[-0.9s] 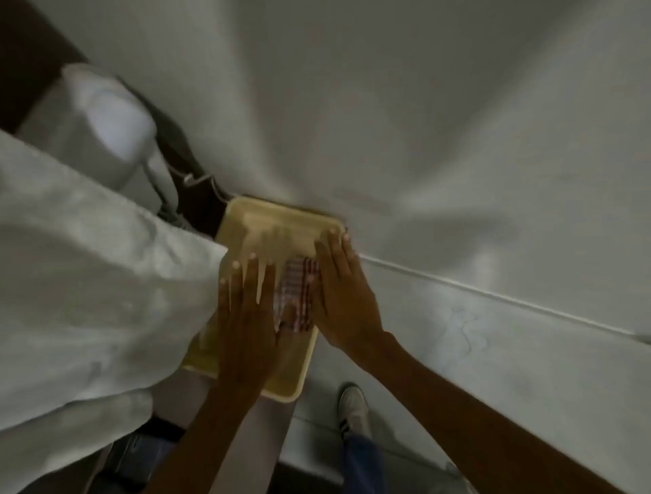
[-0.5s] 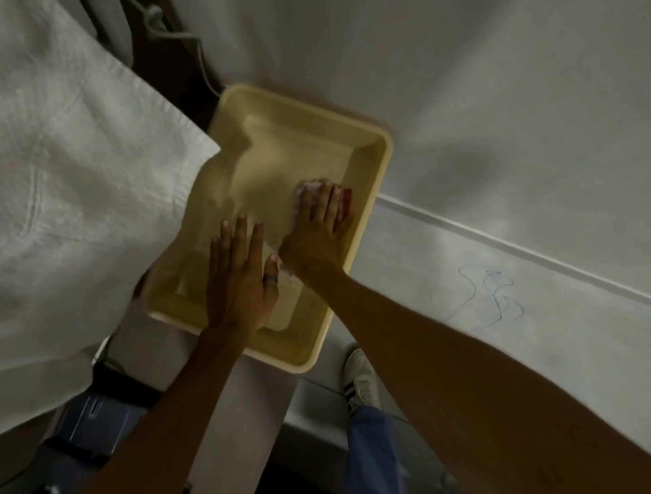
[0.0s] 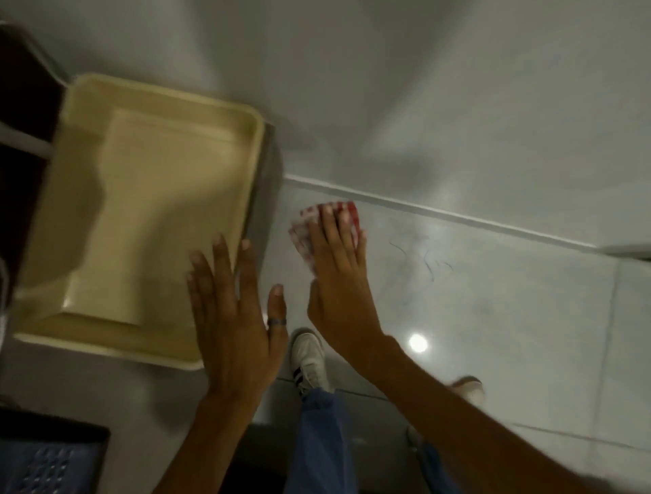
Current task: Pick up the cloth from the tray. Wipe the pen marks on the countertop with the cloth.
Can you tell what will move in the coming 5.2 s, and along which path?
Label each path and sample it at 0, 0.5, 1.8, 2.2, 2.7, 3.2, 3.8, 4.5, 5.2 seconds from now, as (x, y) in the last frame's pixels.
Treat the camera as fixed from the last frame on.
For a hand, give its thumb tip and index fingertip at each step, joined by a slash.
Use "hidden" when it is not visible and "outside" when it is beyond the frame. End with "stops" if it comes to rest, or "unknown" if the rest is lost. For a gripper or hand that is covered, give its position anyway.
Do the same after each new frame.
red and white checkered cloth: (328, 239) (438, 317) (415, 294) (451, 271) (447, 255) (419, 249) (404, 259) (390, 314) (448, 299)
left hand: (275, 285)/(235, 242) (390, 312)/(382, 284) (367, 287)/(363, 266) stops
right hand: (326, 279)/(320, 218) (429, 334)/(435, 301) (407, 305)/(400, 286) (438, 269)/(447, 251) (432, 249)/(445, 234) (404, 242)/(417, 226) (387, 261)/(394, 242) (384, 325)/(377, 307) (432, 298)/(447, 282)

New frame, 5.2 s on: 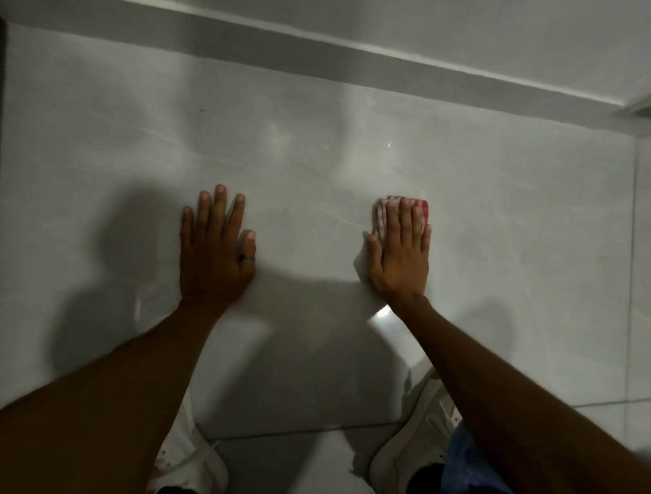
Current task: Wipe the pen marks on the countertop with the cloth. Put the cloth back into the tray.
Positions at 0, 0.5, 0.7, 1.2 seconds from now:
red and white checkered cloth: (402, 228) (335, 146) (311, 229) hidden
left hand: (245, 230)/(231, 190) (246, 231)/(232, 195) (243, 243)/(236, 210) unknown
right hand: (375, 233)/(396, 200) (316, 169)/(320, 126) (302, 258)/(300, 211) unknown

